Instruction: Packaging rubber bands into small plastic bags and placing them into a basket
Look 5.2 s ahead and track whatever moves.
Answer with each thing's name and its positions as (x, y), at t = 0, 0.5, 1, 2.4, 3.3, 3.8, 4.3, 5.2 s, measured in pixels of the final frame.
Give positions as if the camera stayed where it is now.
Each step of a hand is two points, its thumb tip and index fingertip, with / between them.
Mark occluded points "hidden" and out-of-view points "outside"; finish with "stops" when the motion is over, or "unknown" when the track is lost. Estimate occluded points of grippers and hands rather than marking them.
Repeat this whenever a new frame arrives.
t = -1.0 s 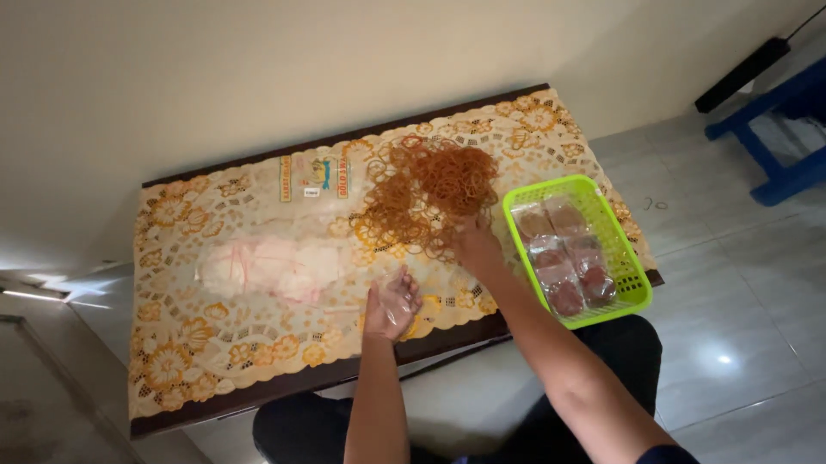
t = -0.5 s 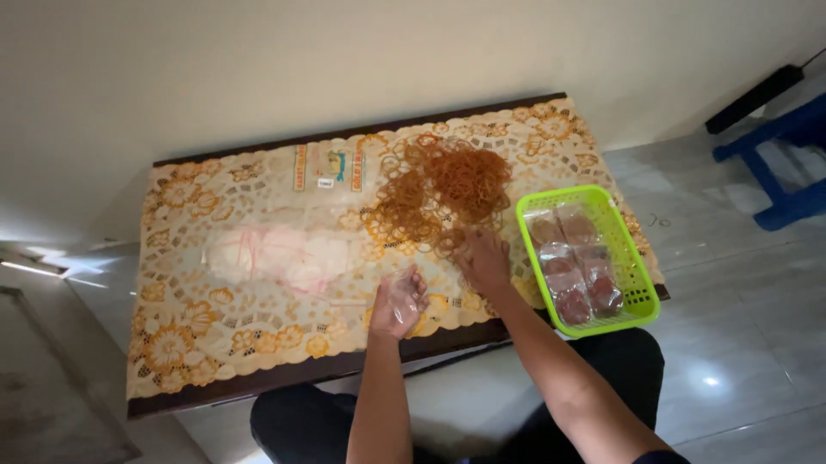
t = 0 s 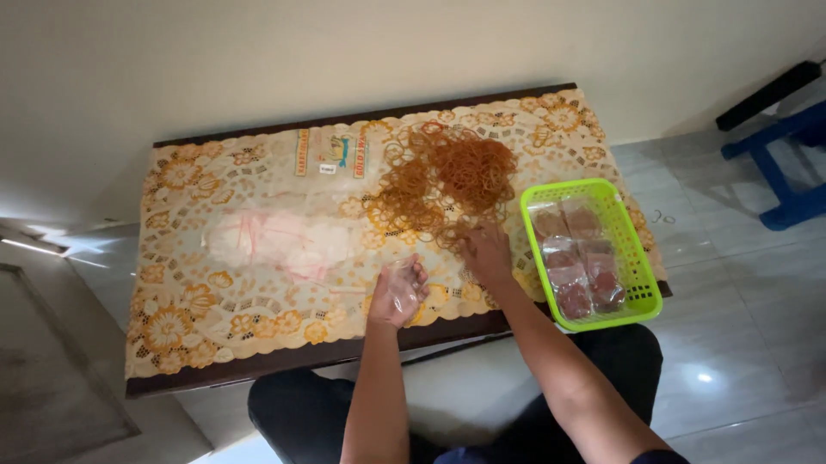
small clear plastic bag: (403, 289) (404, 288) (405, 287) (400, 290) (401, 295) (400, 316) (407, 331) (421, 348)
small bunch of brown rubber bands: hidden hidden hidden hidden (486, 241) (489, 248) (442, 318) (459, 317)
left hand: (381, 267)/(416, 255) (382, 266)/(416, 254) (382, 266)/(417, 255) (380, 269)/(414, 258) (381, 273)/(414, 262) (390, 295)/(411, 290) (407, 309)/(422, 300) (422, 323)/(439, 313)
right hand: (461, 237)/(465, 233) (464, 235)/(473, 232) (464, 239)/(469, 234) (465, 233)/(468, 233) (474, 235)/(478, 231) (477, 248)/(480, 243) (430, 321)/(432, 312) (451, 312)/(454, 306)

